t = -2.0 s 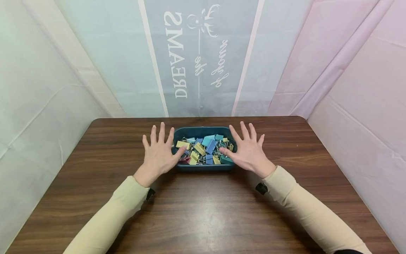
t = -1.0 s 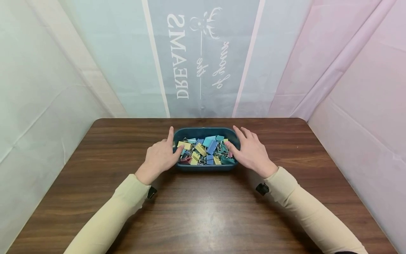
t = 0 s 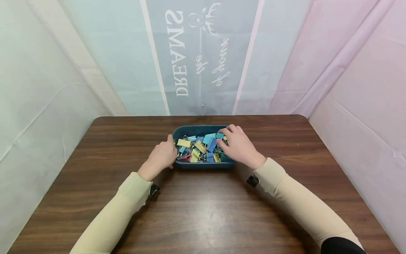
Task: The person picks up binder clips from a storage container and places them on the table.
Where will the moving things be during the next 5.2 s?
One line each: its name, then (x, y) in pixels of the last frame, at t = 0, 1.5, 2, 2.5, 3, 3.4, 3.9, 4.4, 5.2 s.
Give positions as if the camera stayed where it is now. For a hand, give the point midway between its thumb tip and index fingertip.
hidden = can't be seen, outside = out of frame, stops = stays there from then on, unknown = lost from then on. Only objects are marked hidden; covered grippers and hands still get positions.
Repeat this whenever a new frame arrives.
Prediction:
large yellow binder clip: (184, 143) (184, 143) (181, 143) (181, 143) (183, 134) (192, 130) (223, 124) (252, 128) (255, 142)
right hand: (221, 138) (187, 148) (183, 146) (183, 145) (184, 137) (193, 134) (224, 126) (254, 131) (258, 143)

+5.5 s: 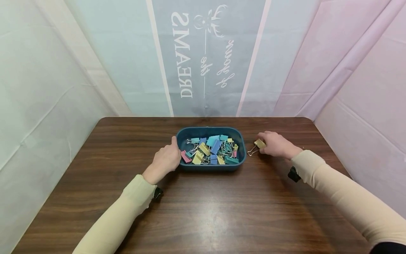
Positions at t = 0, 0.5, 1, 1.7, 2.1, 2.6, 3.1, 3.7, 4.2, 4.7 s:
pink binder clip: (186, 157) (186, 157) (186, 157) (186, 157) (186, 157) (186, 156) (186, 156) (189, 155) (190, 143) (212, 131)
right hand: (263, 144) (253, 133) (227, 125) (197, 139) (188, 149) (187, 158) (188, 160) (191, 154) (189, 146) (215, 130)

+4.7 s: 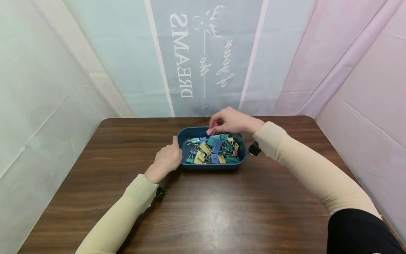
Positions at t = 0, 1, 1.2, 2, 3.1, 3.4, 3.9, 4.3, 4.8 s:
pink binder clip: (211, 131) (264, 133) (263, 135) stops
right hand: (215, 130) (270, 130) (268, 132) (261, 127) (197, 136) (191, 151) (189, 161) (188, 163) (190, 161)

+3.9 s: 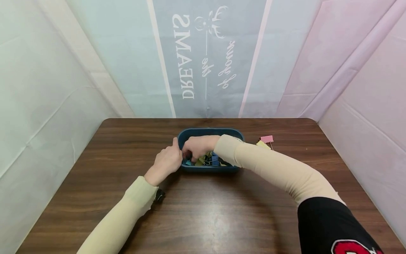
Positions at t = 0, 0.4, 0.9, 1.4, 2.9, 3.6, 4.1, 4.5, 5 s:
small teal binder clip: (188, 162) (187, 163) (188, 159) (194, 149) (268, 143) (271, 143) (272, 147) stops
right hand: (190, 162) (188, 164) (191, 162) (196, 149) (274, 143) (274, 140) (267, 133) (244, 128) (212, 127)

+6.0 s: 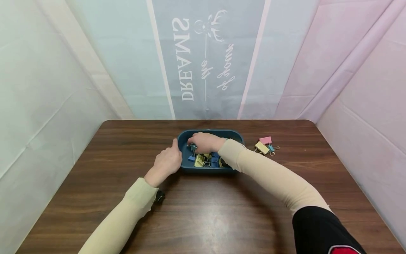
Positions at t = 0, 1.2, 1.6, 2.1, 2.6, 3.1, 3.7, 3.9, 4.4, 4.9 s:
blue binder clip: hidden (197, 142) (210, 134) (244, 129) (274, 139) (278, 144) (279, 149) stops
right hand: (193, 150) (193, 141) (205, 134) (239, 130) (271, 139) (277, 145) (274, 141) (264, 137) (230, 129) (202, 134)

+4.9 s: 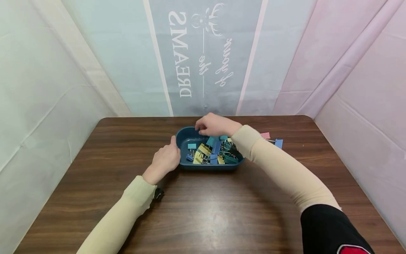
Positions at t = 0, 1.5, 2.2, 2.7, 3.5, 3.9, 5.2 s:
turquoise binder clip: (192, 146) (192, 139) (225, 126) (264, 132) (271, 142) stops
right hand: (200, 131) (193, 141) (226, 128) (265, 135) (271, 135) (252, 129) (190, 159)

